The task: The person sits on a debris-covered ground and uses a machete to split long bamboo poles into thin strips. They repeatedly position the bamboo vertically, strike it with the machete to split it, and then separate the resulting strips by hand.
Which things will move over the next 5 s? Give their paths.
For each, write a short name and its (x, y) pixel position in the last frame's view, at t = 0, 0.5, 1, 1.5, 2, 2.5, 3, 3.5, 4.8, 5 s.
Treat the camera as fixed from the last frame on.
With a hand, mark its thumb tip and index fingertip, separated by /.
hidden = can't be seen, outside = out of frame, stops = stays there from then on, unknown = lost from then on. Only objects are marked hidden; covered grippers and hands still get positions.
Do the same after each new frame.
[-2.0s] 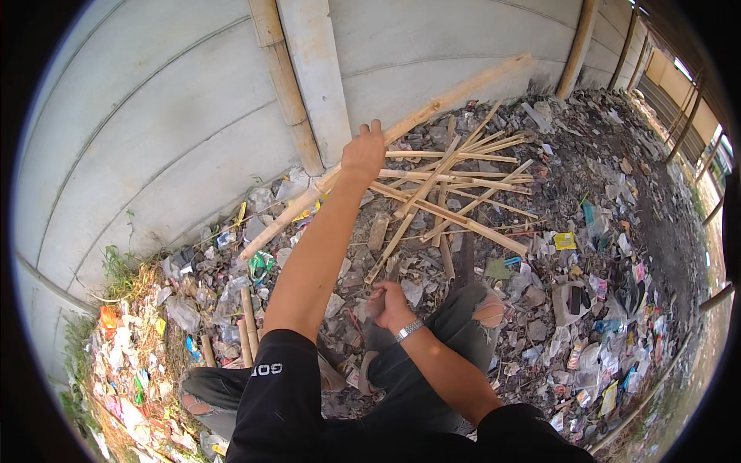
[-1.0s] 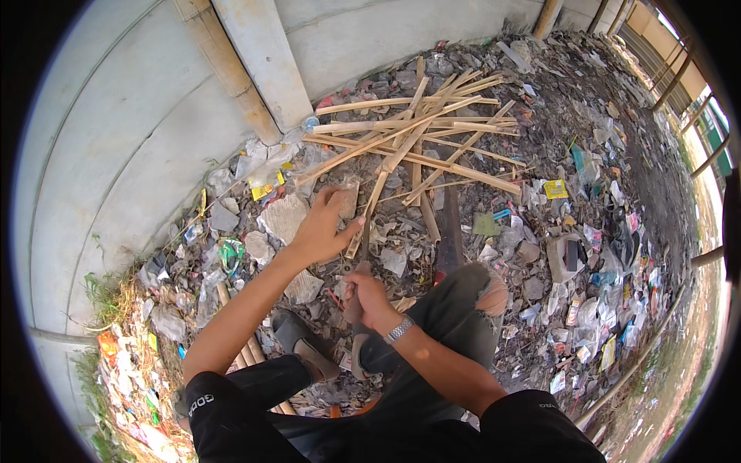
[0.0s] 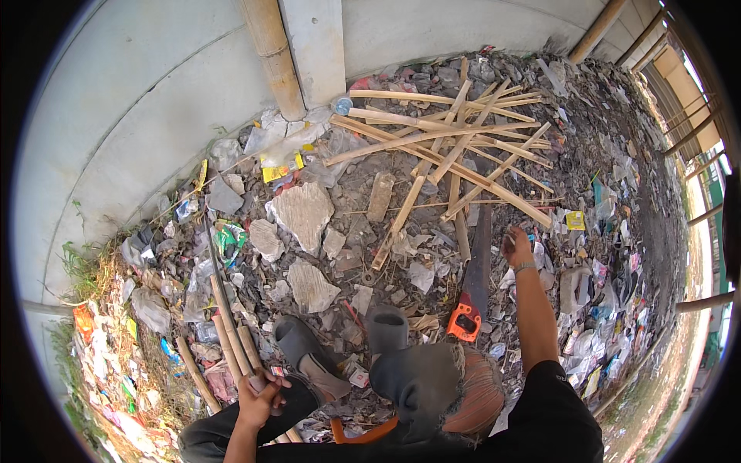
machete: (228, 310) (233, 315) (246, 324) (227, 383) (194, 406) (190, 414) (198, 414) (198, 410) hidden hidden
wide half-split bamboo piece: (446, 164) (456, 156) (568, 33) (424, 55) (205, 88) (240, 96) (188, 100) (287, 58) (193, 119) (181, 138)
left hand: (277, 382)/(272, 380) (277, 383)/(271, 380) (292, 399)/(286, 395) (295, 440)/(287, 434) (276, 444)/(269, 437) (257, 446)/(251, 439) (265, 446)/(258, 439) (273, 443)/(268, 439) unknown
right hand: (512, 224)/(510, 226) (536, 180)/(531, 190) unknown

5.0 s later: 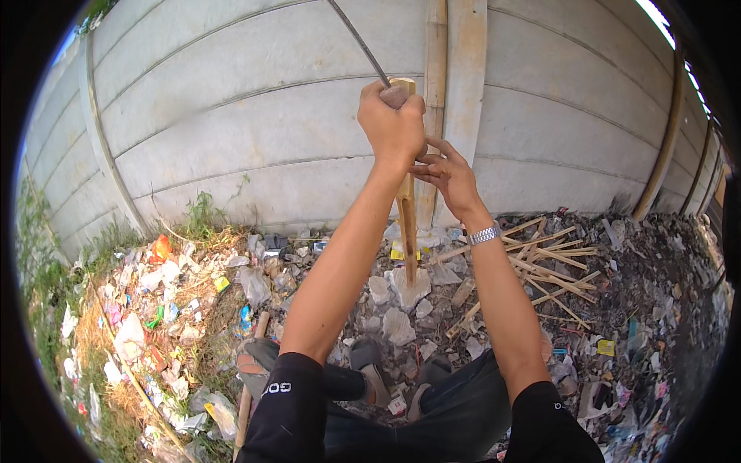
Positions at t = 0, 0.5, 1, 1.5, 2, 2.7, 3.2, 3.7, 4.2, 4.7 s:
machete: (370, 58) (388, 47) (417, 14) (603, 69) (547, 90) (495, 97) (435, 107) (492, 92) (448, 109) (454, 112)
wide half-split bamboo piece: (405, 191) (413, 179) (435, 170) (428, 166) (415, 177) (408, 178) (407, 178) (412, 180) (416, 175) (418, 179)
left hand: (411, 100)/(402, 97) (421, 91)/(403, 89) (413, 129)/(403, 106) (435, 175)/(432, 176) (430, 188)/(426, 190) (422, 189)/(421, 191) (422, 190)/(417, 192) (420, 192)/(419, 193) (428, 191)/(422, 192) (428, 190)/(423, 192)
right hand: (427, 168)/(424, 139) (414, 126)/(427, 80) (438, 80)/(453, 52) (570, 123)/(576, 101) (520, 171)/(563, 107) (510, 169)/(514, 122) (445, 198)/(458, 147) (499, 157)/(499, 122) (458, 193)/(478, 141) (462, 194)/(479, 142)

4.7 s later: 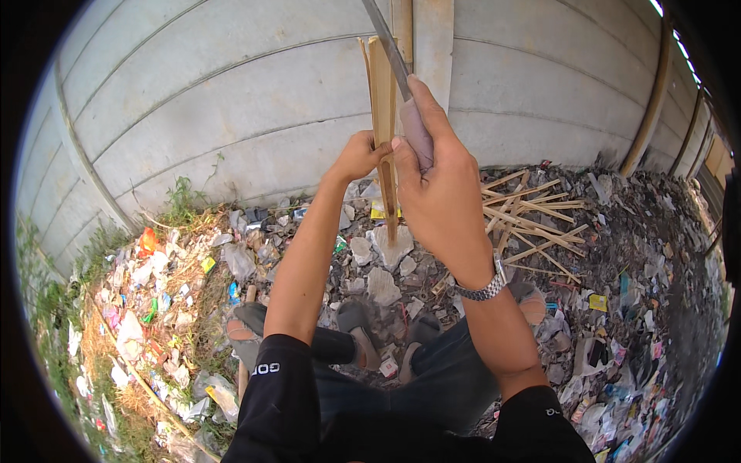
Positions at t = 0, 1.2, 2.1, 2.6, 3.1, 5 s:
machete: (391, 52) (374, 54) (416, 54) (426, 52) hidden hidden
wide half-split bamboo piece: (383, 133) (376, 146) (391, 112) (393, 112) (434, 98) hidden
left hand: (393, 143)/(389, 146) (394, 179)/(380, 166) (388, 226)/(367, 202) (397, 202)/(374, 182) (426, 147)/(408, 143) (271, 234)/(260, 215)
right hand: (409, 134)/(424, 81) (402, 143)/(411, 89) (432, 98)/(441, 81) (454, 102)/(462, 106) unknown

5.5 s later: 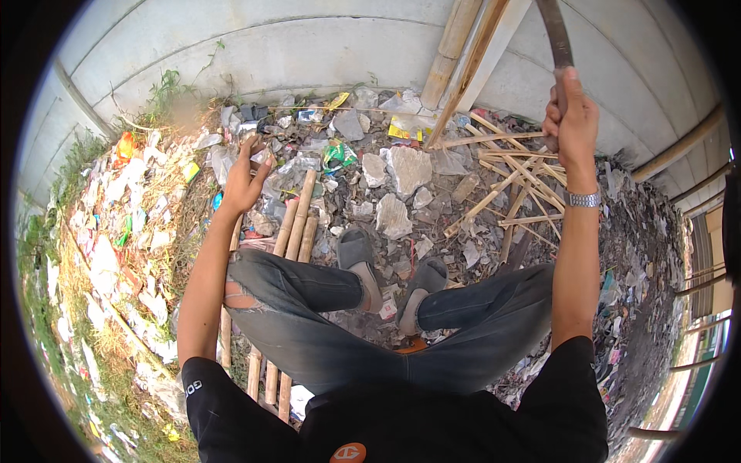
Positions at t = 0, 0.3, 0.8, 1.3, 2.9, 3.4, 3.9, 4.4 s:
machete: (557, 35) (561, 69) (563, 106) (711, 219) (565, 51) (630, 56) (687, 127) (532, 85)
wide half-split bamboo piece: (480, 46) (503, 60) (526, 77) (553, 50) (496, 44) (557, 31) (511, 54) (494, 52)
left hand: (273, 161)/(260, 134) (276, 161)/(264, 136) (277, 151)/(264, 128) (297, 148)/(285, 120) outside (405, 5)/outside (301, 165)/(293, 142) (291, 173)/(286, 150)

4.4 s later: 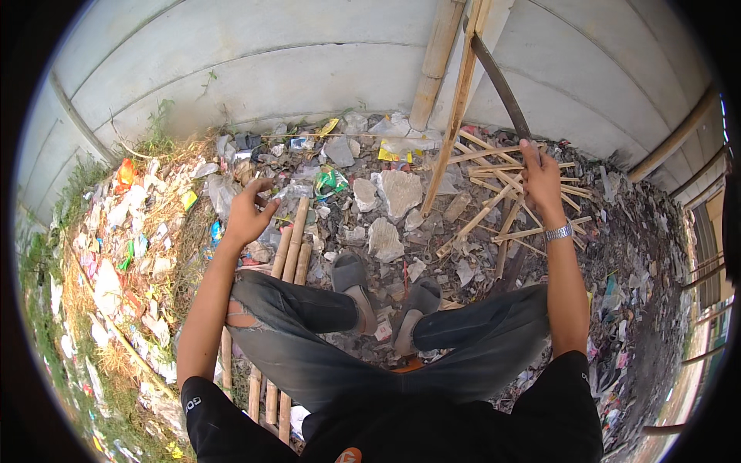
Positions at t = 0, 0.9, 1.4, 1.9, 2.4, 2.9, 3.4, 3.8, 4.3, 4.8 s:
machete: (507, 98) (439, 132) (428, 137) (438, 115) (442, 109) (424, 141) (380, 134) (356, 124) (365, 128) (377, 128)
wide half-split bamboo piece: (467, 69) (404, 62) (394, 72) (381, 71) (418, 85) (411, 84) (339, 62) (316, 73) (313, 76) (332, 72)
thin bamboo strip: hidden hidden hidden hidden hidden hidden (356, 65) (315, 67) (333, 64) (337, 55)
left hand: (278, 203)/(273, 181) outside outside outside outside outside outside outside outside outside
right hand: (524, 142)/(524, 168) (443, 190)/(450, 200) (422, 199)/(426, 213) (449, 147)/(455, 180) (441, 129)/(444, 159) (418, 193)/(426, 196) (377, 186)/(384, 184) (353, 189)/(357, 185) (351, 185)/(363, 186) (383, 163)/(389, 196)

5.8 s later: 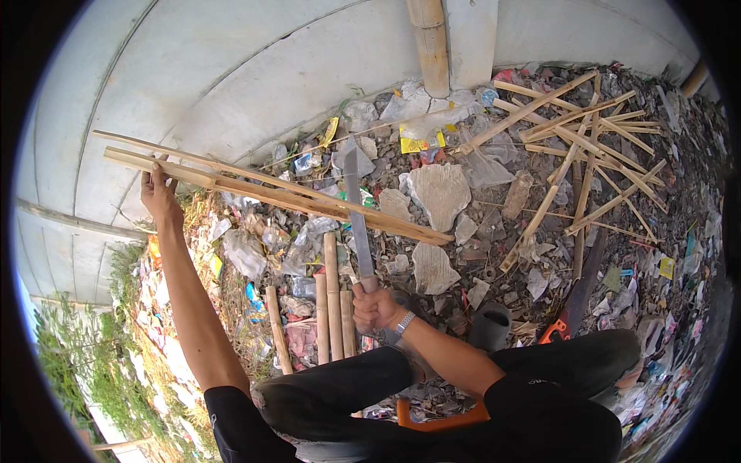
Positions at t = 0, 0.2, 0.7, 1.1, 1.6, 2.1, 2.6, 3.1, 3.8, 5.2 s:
machete: (360, 237) (369, 254) (377, 218) (566, 282) (582, 250) (539, 270) (504, 264) (525, 272) (673, 276) hidden
wide half-split bamboo piece: (249, 191) (260, 206) (218, 192) (154, 293) (360, 12) (580, 112) (580, 112) (580, 112) (580, 112) hidden
thin bamboo strip: (261, 177) (273, 185) (319, 132) (343, 161) (372, 197) (372, 197) (373, 197) (375, 196) (515, 104) hidden
left hand: (151, 171)/(154, 163) (165, 184)/(167, 176) (62, 189)/(82, 167) unknown
right hand: (359, 307)/(368, 299) (374, 318)/(382, 311) (411, 275)/(425, 265) (558, 309)/(562, 314) (565, 291)/(563, 299) (521, 315)/(524, 319) (509, 353)/(516, 339) (517, 348)/(524, 338) (613, 331)/(619, 330) (678, 362)/(685, 336)

